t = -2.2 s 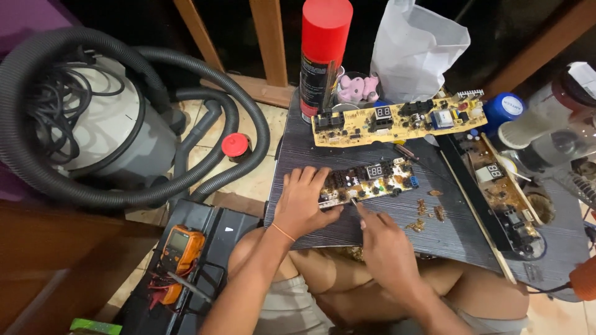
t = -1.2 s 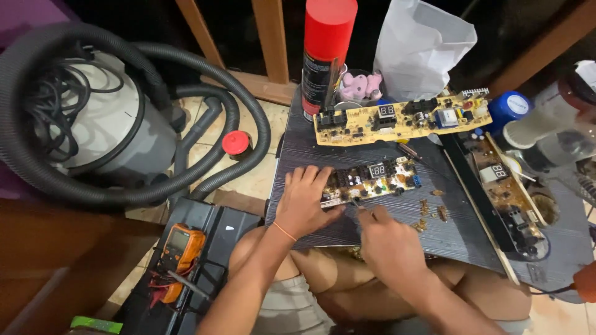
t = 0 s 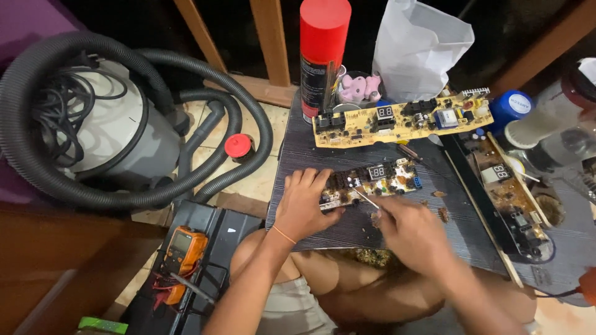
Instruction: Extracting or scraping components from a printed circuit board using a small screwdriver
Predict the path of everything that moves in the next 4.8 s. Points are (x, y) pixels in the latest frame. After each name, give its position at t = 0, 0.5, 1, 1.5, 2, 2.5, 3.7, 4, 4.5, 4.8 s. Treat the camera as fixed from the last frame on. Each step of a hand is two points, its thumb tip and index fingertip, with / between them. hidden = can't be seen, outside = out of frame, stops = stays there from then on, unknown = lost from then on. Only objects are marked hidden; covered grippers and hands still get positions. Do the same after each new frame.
small screwdriver: (378, 208) (372, 195) (376, 201) stops
right hand: (383, 216)/(370, 196) (388, 193)/(372, 196) (388, 207)/(375, 204) (385, 206)/(373, 202) (385, 207)/(371, 202) (381, 206)/(367, 199) (381, 203)/(370, 199) (381, 208)/(369, 203) stops

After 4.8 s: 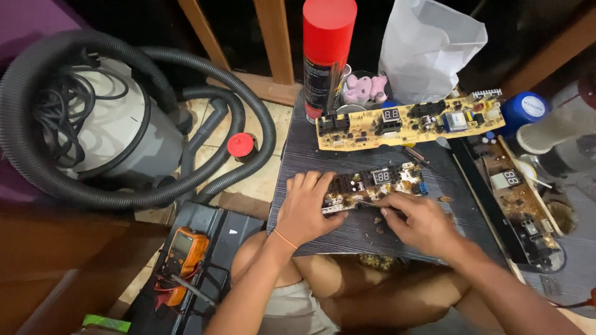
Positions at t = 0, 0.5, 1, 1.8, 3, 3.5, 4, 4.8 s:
small screwdriver: (384, 207) (382, 209) (376, 213) (366, 218) (383, 216) (381, 212) (376, 210) (368, 208)
right hand: (385, 214)/(380, 209) (392, 211)/(381, 214) (377, 217)/(380, 222) (367, 235)/(361, 216) (389, 222)/(374, 208) (388, 220)/(376, 212) (374, 205)/(353, 194) (371, 209)/(356, 200)

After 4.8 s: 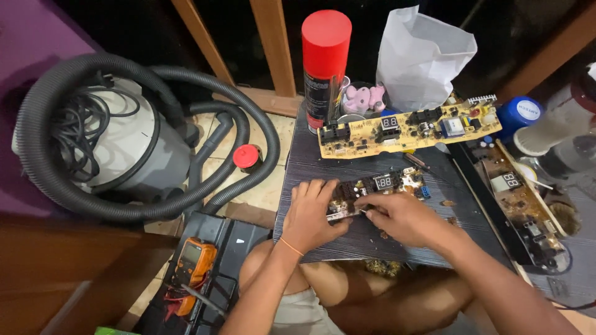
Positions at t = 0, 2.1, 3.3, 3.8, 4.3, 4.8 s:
small screwdriver: (371, 213) (456, 206) (407, 216) (410, 222) (406, 220) (414, 226)
small circuit board with three-digit display: (365, 193) (401, 202) (370, 197) stops
left hand: (345, 225)/(336, 182) outside (346, 224)/(333, 182) (349, 222)/(336, 185) (347, 222)/(334, 185) (355, 221)/(334, 184)
right hand: (373, 214)/(358, 206) (463, 205)/(460, 188) (412, 222)/(400, 212) (414, 227)/(402, 218) (410, 224)/(398, 214) (419, 234)/(408, 220)

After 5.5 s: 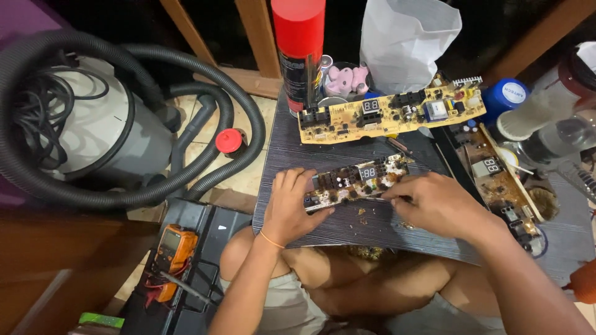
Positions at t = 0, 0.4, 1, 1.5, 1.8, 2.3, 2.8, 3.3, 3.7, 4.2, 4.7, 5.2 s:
small screwdriver: (391, 199) (388, 207) (388, 198) (391, 203) (381, 207) (367, 211) (373, 212) (377, 210) (381, 205) (385, 207) (376, 212) (374, 208)
right hand: (398, 204)/(390, 204) (388, 212)/(383, 207) (396, 208)/(389, 205) (397, 208)/(383, 201) (386, 212)/(373, 204) (378, 228)/(369, 212) (385, 217)/(373, 212) (386, 213)/(381, 214) (387, 209)/(383, 208) (392, 210)/(383, 207) (386, 223)/(377, 221) (391, 217)/(370, 204)

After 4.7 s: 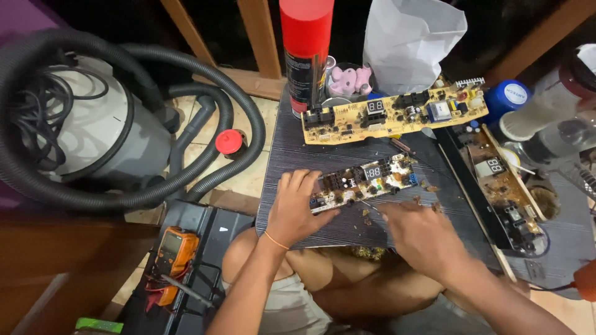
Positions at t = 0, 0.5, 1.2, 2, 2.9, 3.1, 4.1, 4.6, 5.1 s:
right hand: (390, 223)/(381, 221) (396, 217)/(374, 205) (390, 213)/(376, 210) (394, 220)/(382, 217) (388, 222)/(369, 208) (385, 225)/(367, 212) (395, 215)/(381, 209) (384, 233)/(370, 210) (394, 236)/(373, 210)

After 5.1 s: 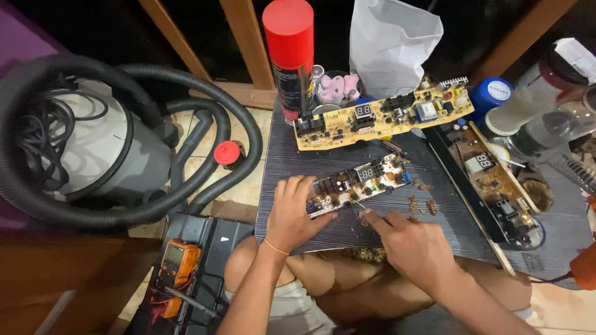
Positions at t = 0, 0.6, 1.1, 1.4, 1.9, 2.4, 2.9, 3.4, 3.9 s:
small screwdriver: (371, 213) (372, 212) (369, 214) (367, 212) (375, 212) (392, 211) (374, 210) (371, 205) (371, 198)
right hand: (391, 235)/(369, 211) (386, 222)/(371, 216) (381, 235)/(367, 212) (384, 227)/(364, 208) (384, 218)/(367, 211) (401, 220)/(386, 212) (383, 212)/(366, 208) (386, 209)/(372, 210) (380, 195)/(377, 197)

